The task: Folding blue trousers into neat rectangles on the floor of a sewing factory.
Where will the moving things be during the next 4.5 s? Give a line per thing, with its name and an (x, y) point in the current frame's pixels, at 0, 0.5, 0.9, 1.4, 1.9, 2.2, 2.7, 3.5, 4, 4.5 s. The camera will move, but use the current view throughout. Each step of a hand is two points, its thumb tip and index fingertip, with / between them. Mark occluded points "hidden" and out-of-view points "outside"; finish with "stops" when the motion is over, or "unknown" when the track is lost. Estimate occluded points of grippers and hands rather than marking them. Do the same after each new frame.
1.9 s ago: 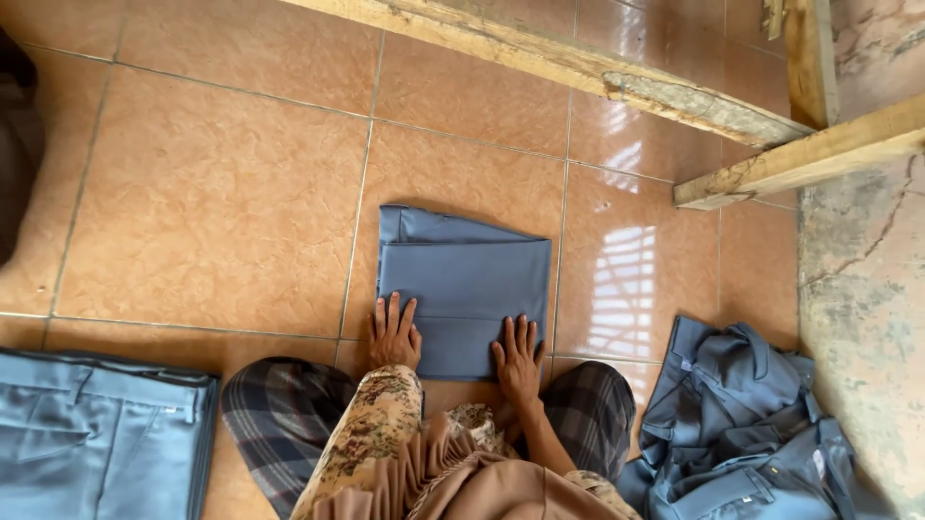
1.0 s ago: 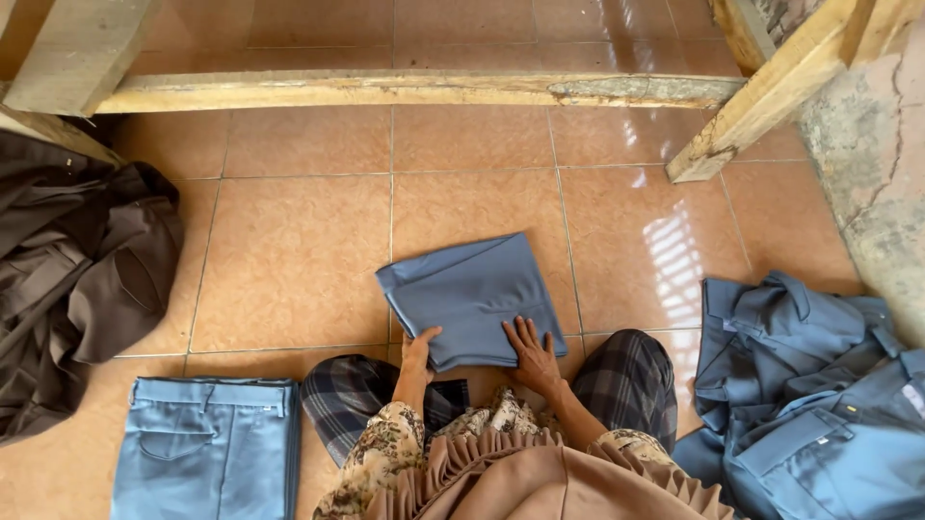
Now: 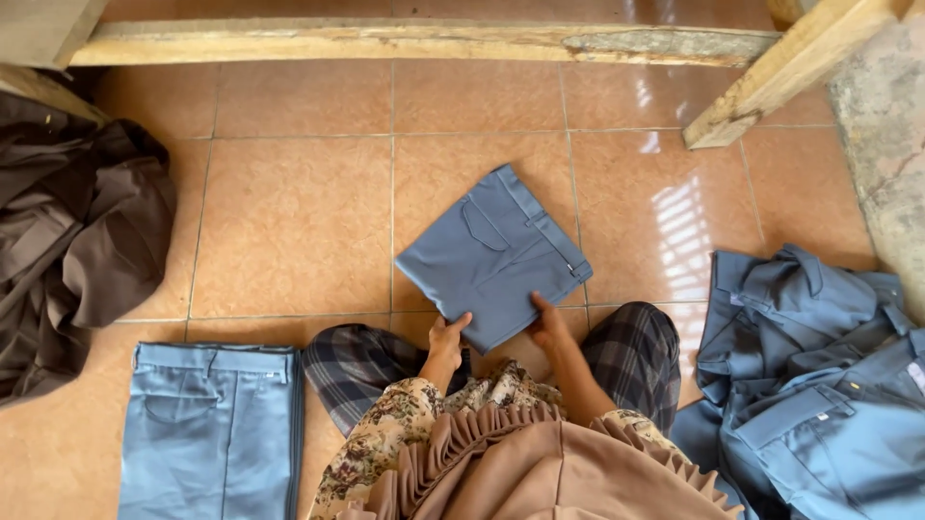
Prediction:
blue trousers: (494, 257) (429, 278) (166, 415) (234, 463) (205, 467) (205, 467) (205, 467) (205, 467) hidden hidden
left hand: (471, 312)/(449, 310) (370, 324)/(350, 310) outside outside outside (185, 509)/(152, 518) (262, 358)/(234, 353) (481, 261)/(464, 241) (681, 320)/(685, 290) (764, 410)/(762, 385)
right hand: (537, 288)/(535, 297) (495, 242)/(504, 239) (244, 330)/(261, 296) (278, 409)/(277, 373) (246, 425)/(228, 400) (241, 438)/(217, 416) (330, 323)/(325, 294) (539, 273)/(556, 247) (723, 352)/(763, 340) (778, 454)/(796, 440)

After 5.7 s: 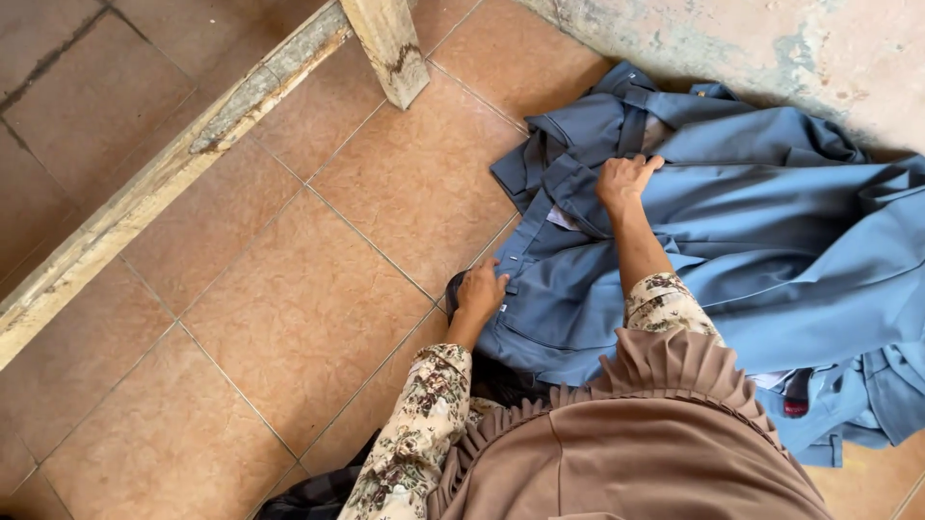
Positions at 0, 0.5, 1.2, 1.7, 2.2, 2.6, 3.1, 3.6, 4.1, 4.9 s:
blue trousers: (708, 260) (695, 283) (692, 281) (650, 275) (619, 271) (611, 278) (610, 277) (540, 174) (429, 189) (322, 399)
left hand: (505, 278)/(497, 263) (463, 296)/(468, 268) (480, 308)/(478, 258) (426, 263)/(421, 244) (389, 260)/(381, 238) (369, 283)/(363, 268) (346, 320)/(339, 301) (262, 362)/(258, 322) (154, 369)/(152, 360) (270, 501)/(305, 497)
right hand: (610, 176)/(618, 178) (584, 235)/(560, 231) (516, 295)/(520, 296) (576, 312)/(570, 273) (628, 287)/(614, 272) (686, 277)/(685, 270) (621, 221)/(621, 217) (565, 141)/(543, 106) (402, 156)/(396, 152) (321, 446)/(317, 447)

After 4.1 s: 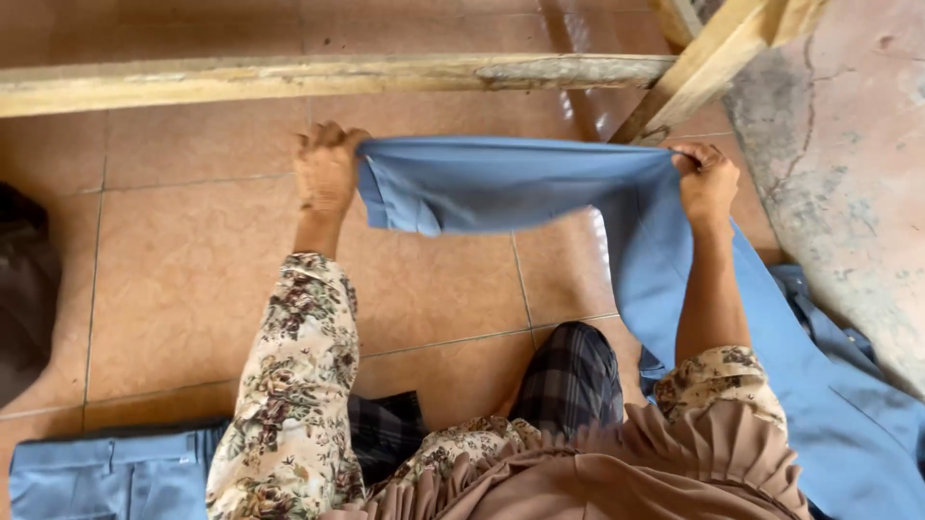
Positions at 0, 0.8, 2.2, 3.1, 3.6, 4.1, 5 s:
blue trousers: (622, 202) (365, 280) (353, 285) (365, 277) (424, 283) (356, 288) (371, 295)
left hand: (358, 148)/(365, 141) (340, 318)/(352, 339) (228, 343)/(235, 360) (430, 305)/(423, 290) (545, 307)/(536, 289) (383, 300)/(380, 303) (413, 309)/(408, 284)
right hand: (669, 163)/(670, 157) (394, 312)/(391, 310) (526, 325)/(510, 306) (554, 250)/(564, 248) (611, 227)/(624, 206) (432, 300)/(435, 287) (524, 274)/(534, 253)

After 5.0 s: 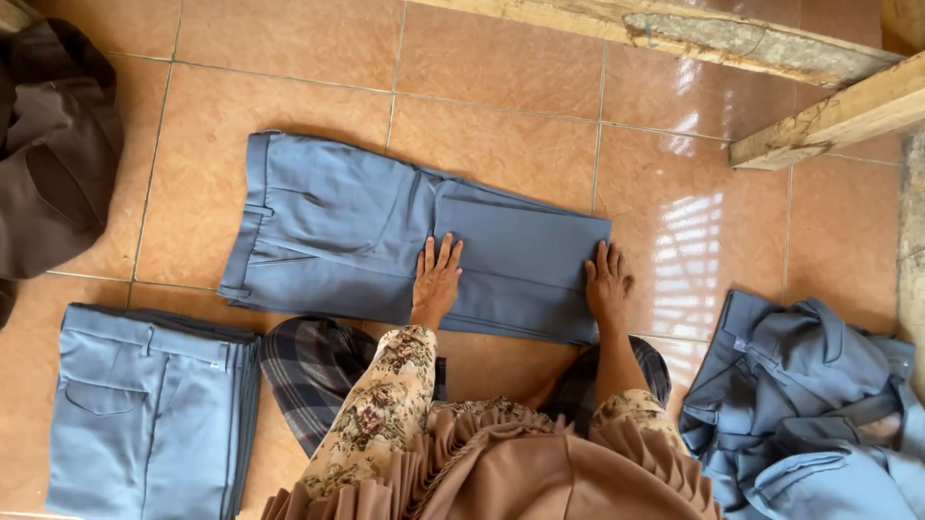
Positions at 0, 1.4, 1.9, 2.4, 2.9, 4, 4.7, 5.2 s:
blue trousers: (419, 243) (460, 261) (468, 261) (463, 266) (389, 285) (486, 265) (419, 321) (42, 501)
left hand: (458, 268)/(460, 241) (403, 268)/(391, 268) (388, 287)/(366, 267) (409, 298)/(387, 292) (383, 276)/(372, 265) (464, 328)/(432, 324) (346, 368)/(345, 331) outside
right hand: (585, 262)/(601, 242) (473, 300)/(480, 276) (474, 346)/(498, 301) (486, 349)/(502, 296) (450, 341)/(455, 330) (540, 274)/(547, 280) (517, 237)/(518, 223) (178, 343)/(208, 318)

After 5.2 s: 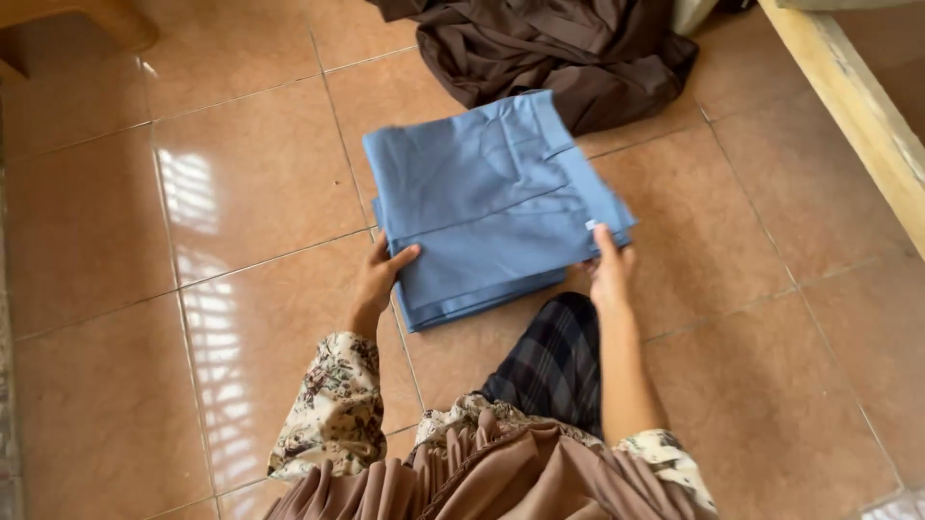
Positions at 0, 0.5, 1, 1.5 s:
blue trousers: (494, 198) (458, 232) stops
left hand: (423, 250)/(401, 222) (399, 286)/(381, 273) (369, 265)/(349, 248) (488, 245)/(476, 220)
right hand: (602, 225)/(611, 232) (542, 257)/(552, 265) (566, 252)/(580, 245) (518, 257)/(533, 230)

